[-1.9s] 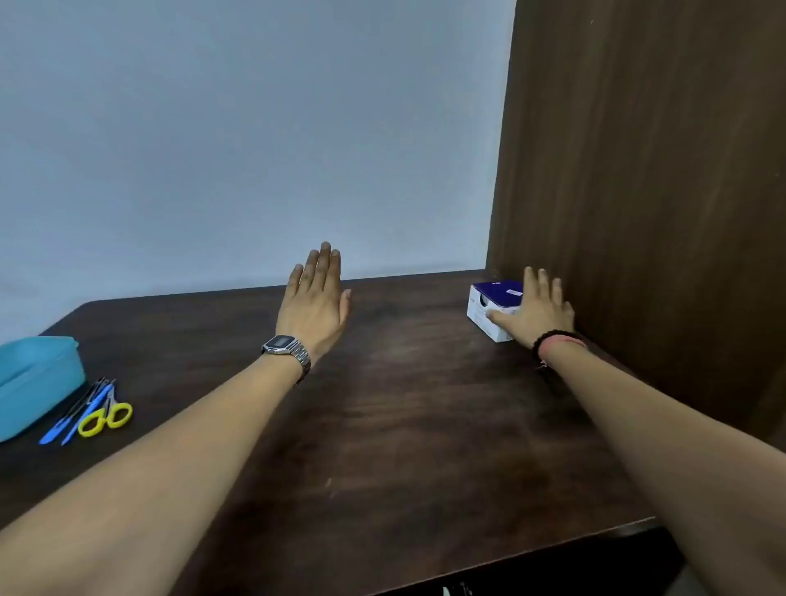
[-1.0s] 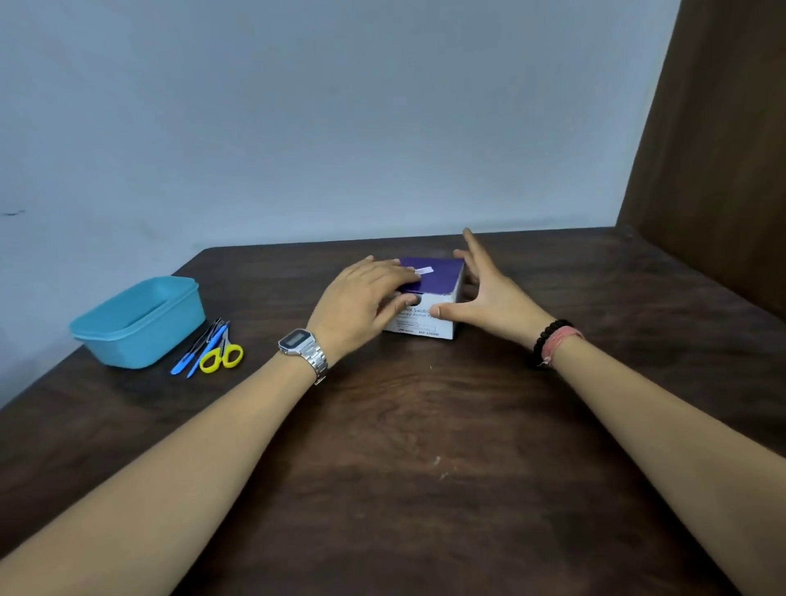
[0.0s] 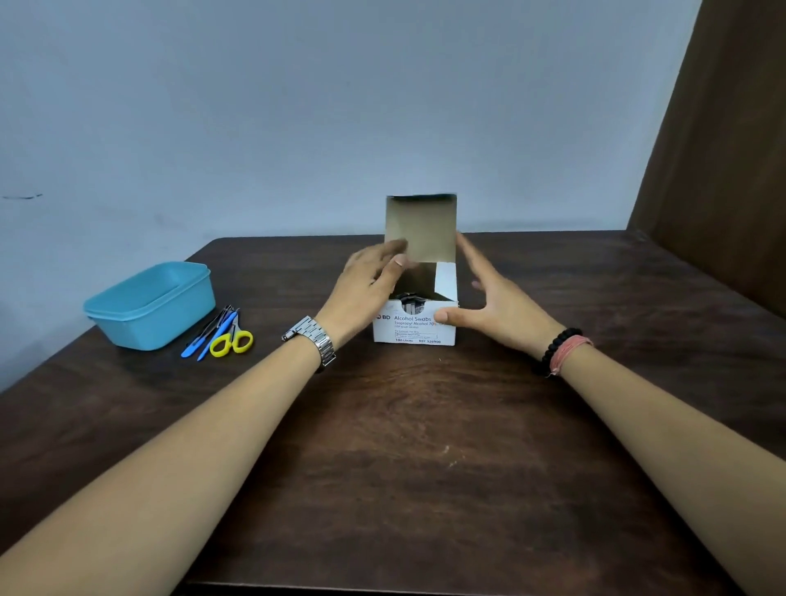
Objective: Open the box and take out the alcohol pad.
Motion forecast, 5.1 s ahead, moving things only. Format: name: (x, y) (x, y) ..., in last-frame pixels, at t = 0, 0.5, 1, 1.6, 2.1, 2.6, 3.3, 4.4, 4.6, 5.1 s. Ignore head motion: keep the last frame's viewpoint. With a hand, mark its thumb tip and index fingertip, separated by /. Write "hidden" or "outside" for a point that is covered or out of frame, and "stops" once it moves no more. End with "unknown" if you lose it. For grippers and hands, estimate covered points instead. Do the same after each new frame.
printed alcohol pad wrapper: hidden hidden hidden hidden (404, 282) (479, 212) (484, 239) (457, 268) stops
left hand: (403, 256)/(414, 254) (392, 249)/(406, 269) (365, 262)/(390, 253) (366, 267)/(390, 255) (368, 266)/(393, 255) (369, 262)/(380, 231) (384, 282)/(377, 243) (370, 279)/(389, 271) (369, 277)/(392, 270) (388, 263)/(401, 263)
right hand: (432, 312)/(455, 230) (460, 262)/(460, 280) (425, 265)/(421, 264) (391, 293)/(399, 286) (419, 259)/(416, 270) (497, 213)/(486, 217) (500, 232)/(492, 227) (477, 261)/(462, 258) stops

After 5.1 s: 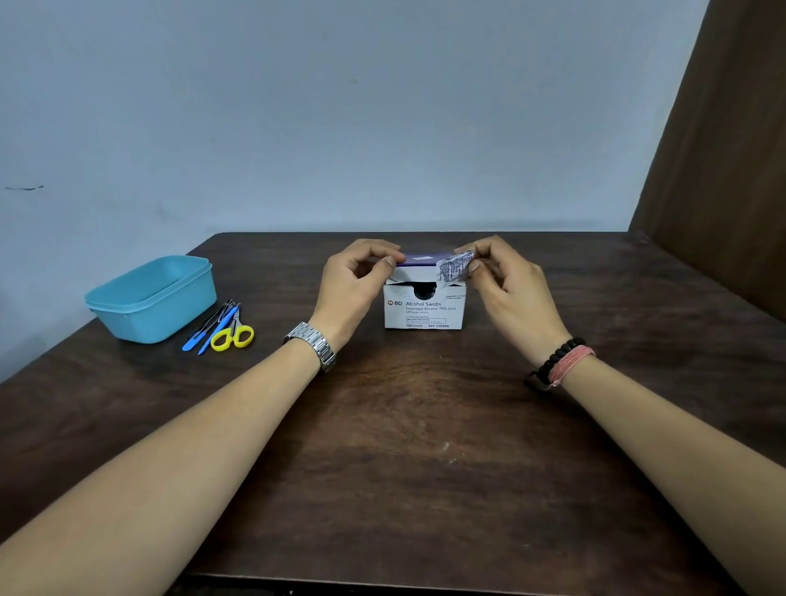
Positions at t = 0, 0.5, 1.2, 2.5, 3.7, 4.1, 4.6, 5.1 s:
purple and white alcohol swab box: (425, 291) (422, 291) (435, 282) (636, 257) (693, 288) stops
printed alcohol pad wrapper: (454, 267) (446, 278) (448, 263) (405, 258) (421, 273) (423, 271) (426, 275) (426, 279)
left hand: (389, 259)/(402, 259) (397, 276)/(408, 281) (412, 282)/(405, 240) (399, 258)/(399, 254) (413, 275)/(416, 255) (424, 284)/(421, 250) (437, 298)/(429, 256) (434, 301)/(431, 261)
right hand: (475, 261)/(463, 259) (470, 272)/(461, 274) (474, 261)/(467, 263) (624, 265)/(654, 241) (445, 265)/(438, 265) (442, 268)/(435, 266) (440, 268)/(433, 268) (445, 277)/(444, 270)

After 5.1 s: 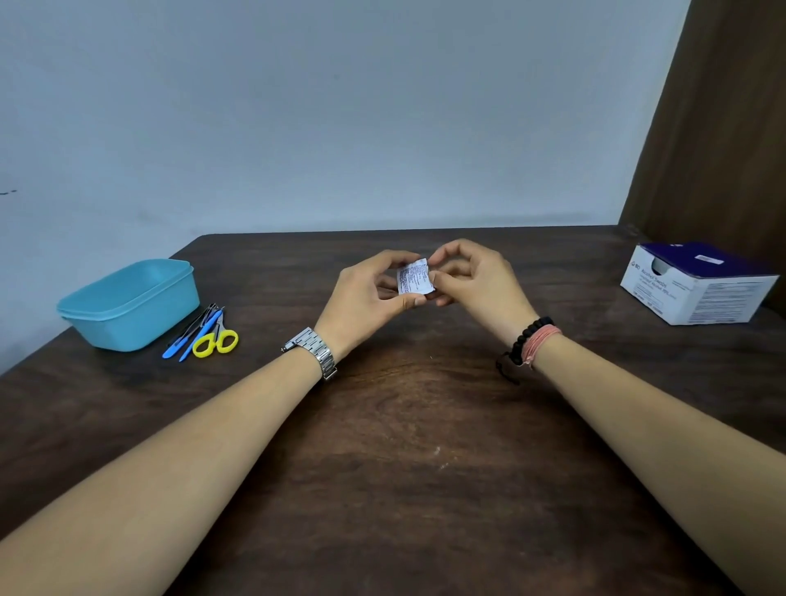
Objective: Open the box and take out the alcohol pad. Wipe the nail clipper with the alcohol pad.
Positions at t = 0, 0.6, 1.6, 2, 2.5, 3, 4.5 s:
printed alcohol pad wrapper: (415, 278) (411, 276) (393, 279) (342, 292) (142, 367) (127, 384) hidden
white alcohol pad: hidden hidden (431, 269) (414, 282) (396, 301) (391, 307) (388, 313)
left hand: (424, 300)/(419, 259) (421, 296)/(413, 255) (411, 298)/(394, 266) (361, 307)/(341, 293) (148, 361)/(152, 357) (126, 366)/(121, 358) (201, 298)/(208, 295)
right hand: (434, 275)/(433, 268) (430, 268)/(424, 273) (433, 267)/(438, 267) (417, 279)/(422, 276) (398, 298)/(402, 294) (394, 305)/(396, 293) (390, 309)/(389, 304)

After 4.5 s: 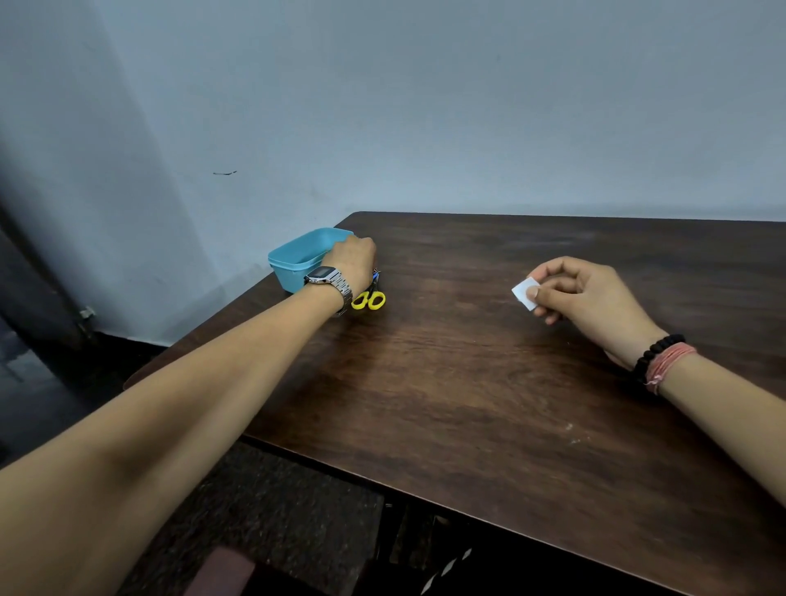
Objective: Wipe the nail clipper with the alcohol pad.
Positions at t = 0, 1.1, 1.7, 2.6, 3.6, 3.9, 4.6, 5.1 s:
white alcohol pad: (527, 292) (531, 290) (579, 264) (565, 278) (580, 269) (565, 262) (574, 262) (578, 261)
metal nail clipper: hidden (421, 242) (559, 261) (535, 273) (557, 275) (552, 274) (562, 276) (561, 280)
left hand: (359, 262)/(363, 261) (413, 249)/(413, 246) (560, 272)/(567, 251) (531, 282)/(551, 259) (538, 272)/(552, 290) (537, 270)/(547, 289) (565, 281)/(558, 275) (573, 290)/(562, 280)
right hand: (529, 289)/(529, 284) (533, 287)/(527, 284) (580, 266)/(579, 262) (560, 264)/(551, 276) (579, 270)/(578, 266) (564, 274)/(559, 257) (571, 265)/(566, 262) (572, 263)/(561, 262)

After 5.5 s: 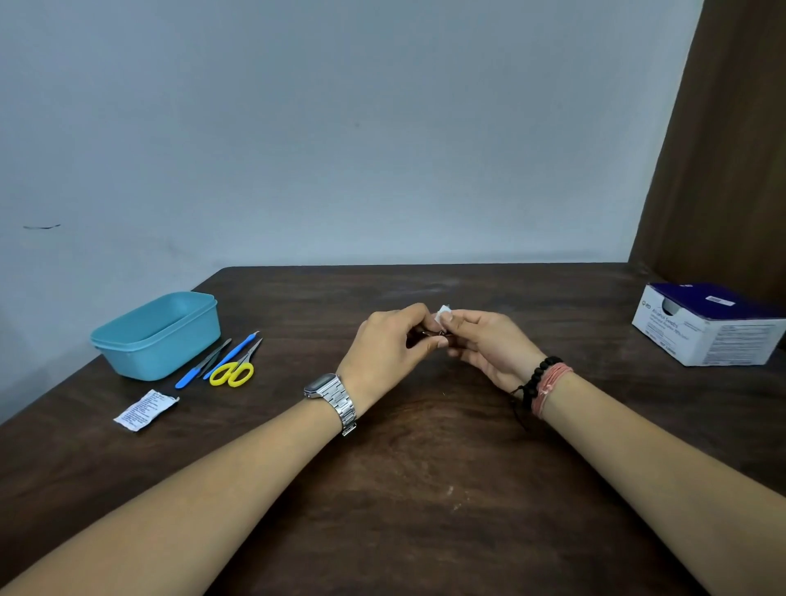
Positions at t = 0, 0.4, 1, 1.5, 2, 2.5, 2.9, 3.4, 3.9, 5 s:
white alcohol pad: (442, 313) (446, 308) (441, 305) (447, 301) (446, 304) (449, 299) (452, 299) (446, 303) (448, 302) (452, 296)
metal nail clipper: (432, 331) (432, 316) (427, 308) (434, 312) (427, 311) (438, 318) stops
left hand: (445, 340)/(432, 332) (437, 321)/(435, 311) (436, 318)/(435, 292) (437, 314)/(441, 304) (434, 315)/(434, 305) (443, 327)/(438, 320) (441, 326)/(438, 318) stops
right hand: (439, 315)/(430, 318) (437, 314)/(432, 319) (439, 308)/(434, 302) (443, 305)/(438, 294) (442, 305)/(435, 301) (447, 299)/(443, 300) (449, 299)/(449, 301) (440, 309)/(435, 308) (442, 307)/(436, 304) (448, 299)/(445, 298)

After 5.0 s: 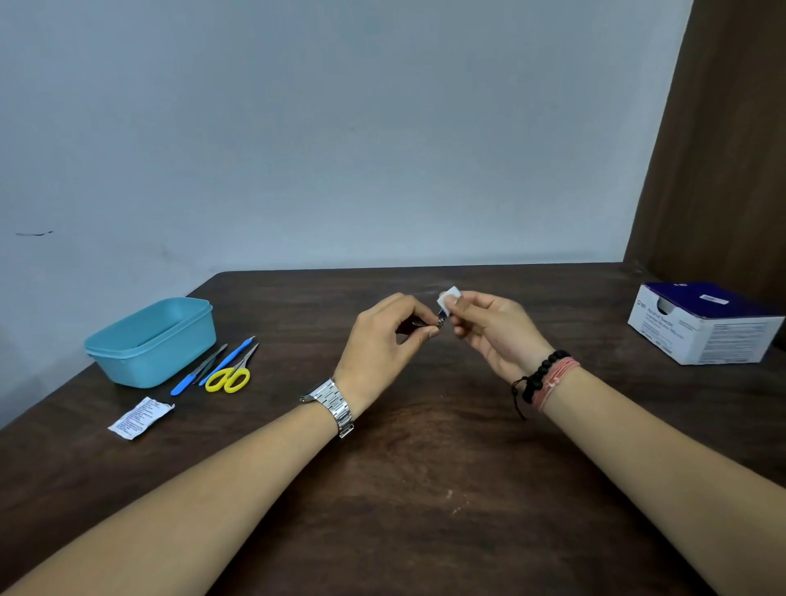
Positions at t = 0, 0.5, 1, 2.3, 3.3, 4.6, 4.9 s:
white alcohol pad: (448, 297) (445, 312) (442, 304) (441, 310) (431, 319) (444, 311) (443, 311)
metal nail clipper: (435, 318) (424, 318) (424, 317) (420, 308) (431, 337) stops
left hand: (433, 326)/(432, 322) (428, 322)/(424, 308) (429, 321)/(422, 299) (425, 317)/(418, 291) (422, 324)/(432, 313) (426, 330)/(439, 323) (426, 332)/(437, 322)
right hand: (445, 301)/(441, 300) (436, 315)/(437, 319) (436, 308)/(434, 308) (432, 314)/(428, 317) (430, 318)/(435, 314) (441, 308)/(450, 313) (441, 307)/(449, 311)

